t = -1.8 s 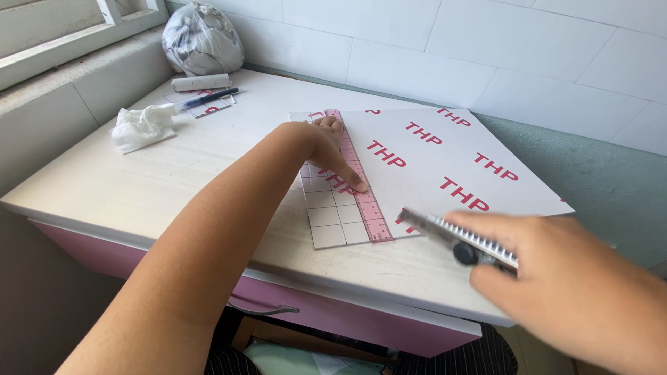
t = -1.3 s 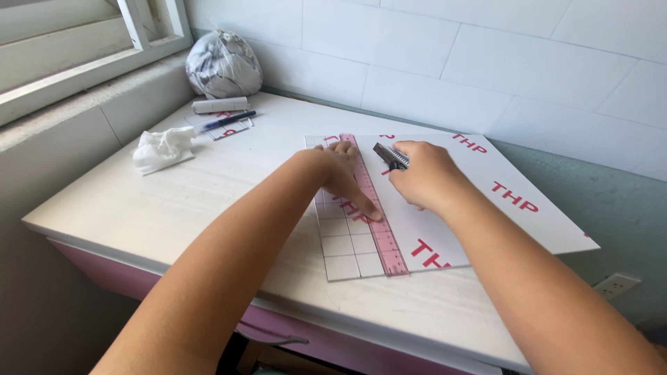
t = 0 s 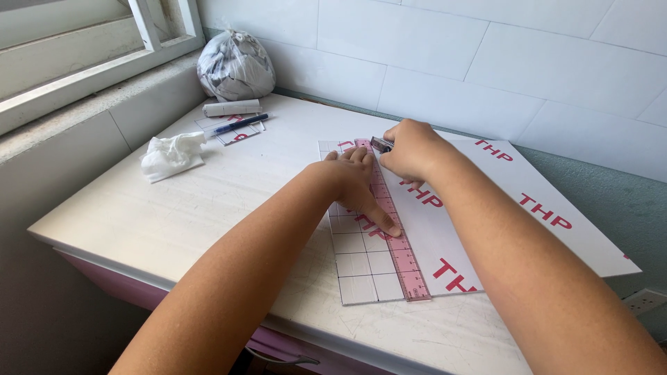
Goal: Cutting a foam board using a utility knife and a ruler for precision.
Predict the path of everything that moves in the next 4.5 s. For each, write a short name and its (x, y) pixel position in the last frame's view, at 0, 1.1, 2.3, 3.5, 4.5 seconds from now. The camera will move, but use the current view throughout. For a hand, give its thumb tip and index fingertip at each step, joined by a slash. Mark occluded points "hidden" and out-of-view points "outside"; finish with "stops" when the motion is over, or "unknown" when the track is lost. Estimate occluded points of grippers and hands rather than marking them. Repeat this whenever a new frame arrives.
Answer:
metal utility knife: (386, 146) (404, 176) (434, 233) (487, 315) (505, 202)
right hand: (388, 160)/(391, 140) (416, 186)/(410, 171) (459, 252)/(452, 228) (524, 354)/(502, 317) (547, 219)/(499, 177)

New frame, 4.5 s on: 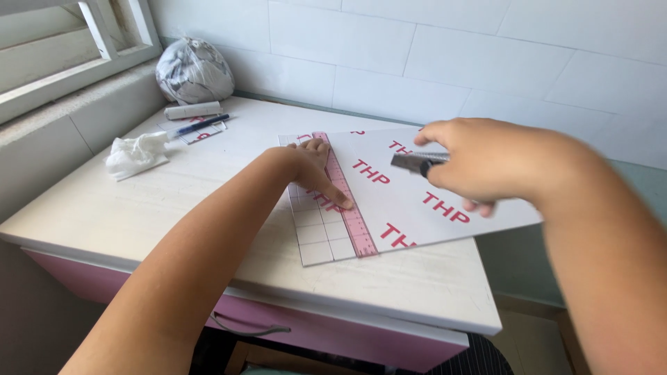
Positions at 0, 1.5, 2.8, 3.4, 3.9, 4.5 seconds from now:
metal utility knife: (423, 164) (333, 133) (349, 160) (366, 182) (377, 202) (394, 231)
right hand: (448, 170)/(420, 146) (340, 146)/(343, 130) (358, 170)/(358, 167) (382, 194)/(376, 183) (399, 218)/(389, 197) (418, 248)/(405, 228)

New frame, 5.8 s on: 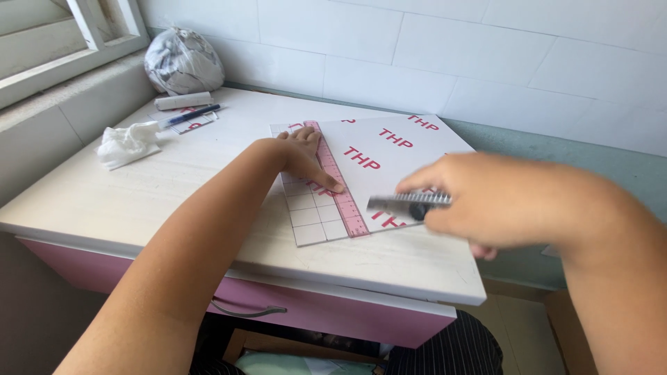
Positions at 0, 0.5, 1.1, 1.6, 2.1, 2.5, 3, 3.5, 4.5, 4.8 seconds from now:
metal utility knife: (417, 204) (347, 100) (338, 106) (332, 101) (352, 62) outside outside outside outside outside
pink plastic ruler: (335, 179) (332, 168) (277, 147) (261, 142) stops
white foam board with red THP print: (394, 172) (394, 172) (394, 172) (394, 172) (387, 152) (369, 105) (365, 92) (359, 106) (346, 84) outside
left hand: (342, 188)/(316, 130) (339, 189)/(312, 131) (281, 175)/(259, 118) (306, 157)/(286, 120) (313, 158)/(287, 94) (285, 83)/(259, 53) (309, 78)/(326, 76) (336, 107)/(346, 94) (282, 93)/(286, 70) (231, 3)/outside
right hand: (438, 214)/(389, 203) (351, 111)/(360, 88) (339, 114)/(340, 105) (336, 105)/(341, 100) (350, 68)/(352, 65) outside outside outside outside outside

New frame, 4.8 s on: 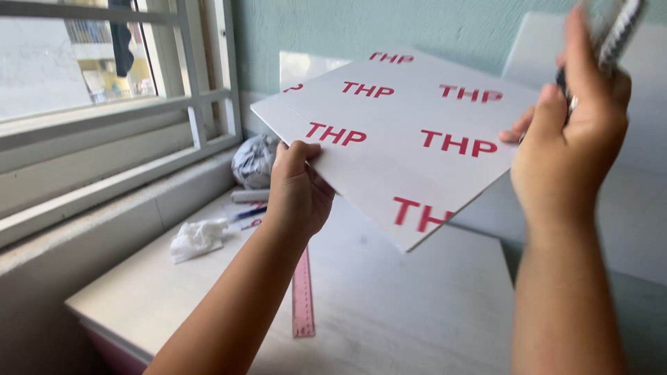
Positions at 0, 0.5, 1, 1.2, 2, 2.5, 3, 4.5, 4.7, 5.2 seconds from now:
metal utility knife: (610, 47) (532, 144) (525, 146) (519, 148) (527, 155) (527, 153) (543, 153) (561, 164) (565, 163) (532, 169)
white foam board with red THP print: (401, 130) (429, 24) (424, 22) (415, 44) (426, 59) (421, 52) (440, 52) (448, 43) (448, 41) (468, 20)
left hand: (314, 150)/(306, 142) (383, 61)/(303, 58) (410, 29)/(265, 10) (386, 51)/outside (362, 43)/outside (337, 48)/outside (376, 52)/outside (269, 40)/(271, 30) (260, 42)/(262, 38) (272, 65)/(256, 45)
right hand: (564, 101)/(576, 17) (591, 48)/(510, 89) (554, 82)/(501, 91) (545, 94)/(486, 104) (549, 106)/(503, 117) (548, 100)/(502, 108) (568, 99)/(515, 103) (601, 90)/(564, 94) (609, 87)/(578, 95) (597, 79)/(558, 57)

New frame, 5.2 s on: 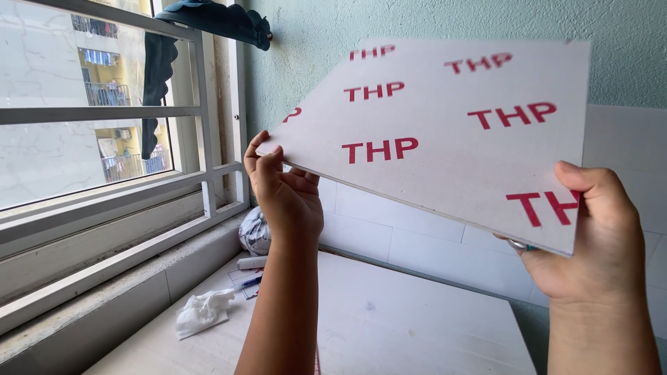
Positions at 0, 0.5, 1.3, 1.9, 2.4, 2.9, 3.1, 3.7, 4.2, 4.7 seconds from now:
metal utility knife: (521, 246) (547, 234) (581, 219) (582, 231) (583, 243) (551, 228) (548, 227) (543, 228) (541, 228) (542, 233)
white foam board with red THP print: (443, 127) (447, 102) (470, 102) (451, 140) (439, 147) (429, 153) (428, 154) (426, 157) (418, 156) (412, 152)
left hand: (278, 153)/(265, 136) (290, 161)/(265, 133) (305, 158)/(304, 149) (300, 153)/(302, 147) (278, 130)/(287, 142) (278, 131)/(289, 144) (278, 132)/(290, 145) (279, 133)/(295, 141) (280, 125)/(288, 141) (283, 124)/(296, 130)
right hand: (562, 169)/(526, 148) (557, 189)/(568, 208) (587, 185)/(583, 179) (610, 186)/(571, 166) (605, 161)/(557, 172) (581, 156)/(518, 164) (582, 152)/(513, 161) (571, 159)/(509, 166) (556, 168)/(514, 176) (548, 173)/(513, 178)

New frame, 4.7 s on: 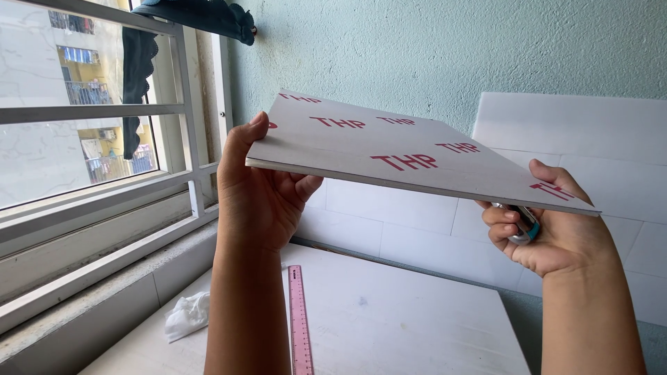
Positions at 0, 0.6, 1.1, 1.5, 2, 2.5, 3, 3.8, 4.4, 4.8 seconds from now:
metal utility knife: (524, 223) (514, 240) (477, 252) (474, 252) (459, 232) (486, 228) (501, 223) (526, 215) (569, 246) (593, 264)
white foam board with red THP print: (396, 146) (404, 152) (385, 163) (383, 164) (368, 165) (343, 168) (352, 150) (444, 120) (475, 122) (414, 188)
left hand: (264, 119)/(277, 126) (244, 142)/(259, 148) (246, 160)/(256, 164) (246, 161)/(257, 164) (232, 159)/(260, 154) (214, 146)/(232, 141) (192, 134)/(226, 116) (276, 130)/(291, 127) (322, 153)/(312, 138) (290, 206)/(291, 197)
right hand: (529, 163)/(496, 169) (524, 153)/(486, 157) (475, 168)/(442, 169) (472, 164)/(439, 172) (489, 147)/(449, 209) (470, 179)/(488, 221) (477, 167)/(472, 175) (545, 150)/(542, 161) (601, 162)/(596, 147) (572, 213)/(582, 225)

